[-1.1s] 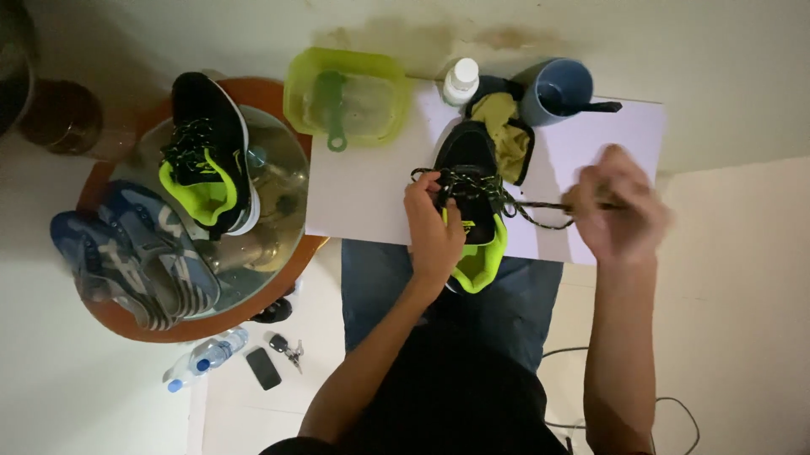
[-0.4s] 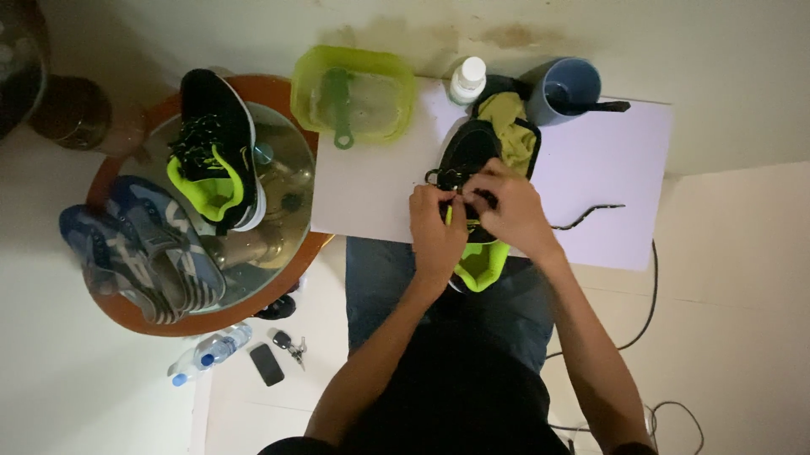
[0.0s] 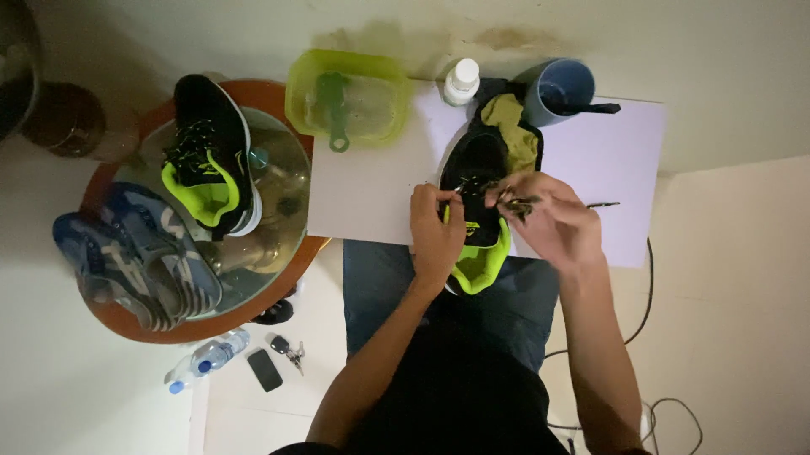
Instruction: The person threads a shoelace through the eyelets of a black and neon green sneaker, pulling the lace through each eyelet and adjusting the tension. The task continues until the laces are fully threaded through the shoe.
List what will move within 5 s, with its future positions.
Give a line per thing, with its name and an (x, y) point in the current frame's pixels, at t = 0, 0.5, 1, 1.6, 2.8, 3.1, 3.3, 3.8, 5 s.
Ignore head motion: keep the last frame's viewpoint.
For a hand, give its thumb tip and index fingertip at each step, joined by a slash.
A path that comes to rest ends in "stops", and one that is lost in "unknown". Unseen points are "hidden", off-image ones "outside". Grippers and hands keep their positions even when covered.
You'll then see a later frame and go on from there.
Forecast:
black shoelace with green flecks: (494, 195) (497, 188) (504, 182) (499, 184) (494, 187) (505, 192) (507, 189) (494, 191) (497, 188)
left hand: (450, 195)/(450, 203) (470, 202)/(461, 187) (478, 170)/(479, 163) (418, 140)/(415, 168) (418, 172)/(417, 172) (504, 202)/(506, 149) (492, 185)/(487, 189) (447, 185)/(448, 188) (512, 211)/(483, 216)
right hand: (534, 194)/(521, 198) (517, 171)/(514, 176) (541, 173)/(543, 168) (555, 179)/(550, 190) (564, 188)/(547, 197) (518, 194)/(508, 190) (526, 193)/(517, 191) (536, 191)/(533, 189) (526, 197)/(518, 181)

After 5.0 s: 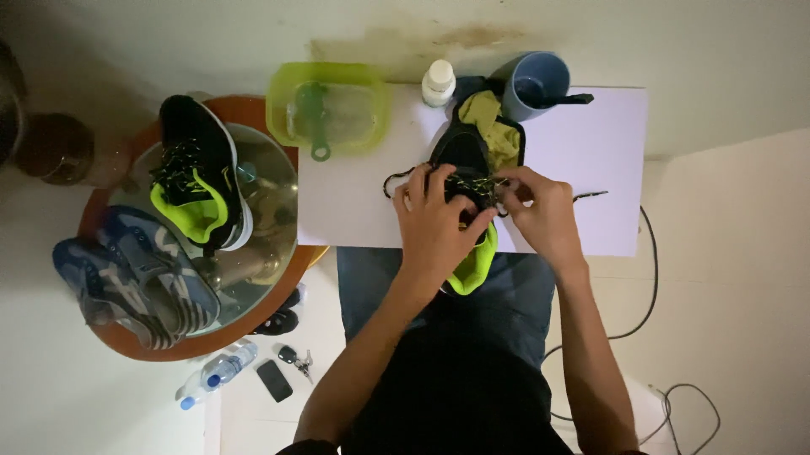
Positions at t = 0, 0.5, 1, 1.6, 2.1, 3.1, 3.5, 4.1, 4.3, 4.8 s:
left hand: (492, 208)/(464, 214) (478, 215)/(474, 208) (478, 215)/(476, 205) (475, 213)/(474, 208) (473, 206)/(467, 208) (476, 216)/(473, 183) (473, 226)/(472, 187) (461, 227)/(472, 230) (455, 237)/(469, 232) (469, 231)/(469, 225)
right hand: (508, 192)/(498, 177) (501, 195)/(490, 178) (501, 199)/(492, 185) (491, 203)/(485, 182) (487, 219)/(488, 175) (503, 214)/(510, 182) stops

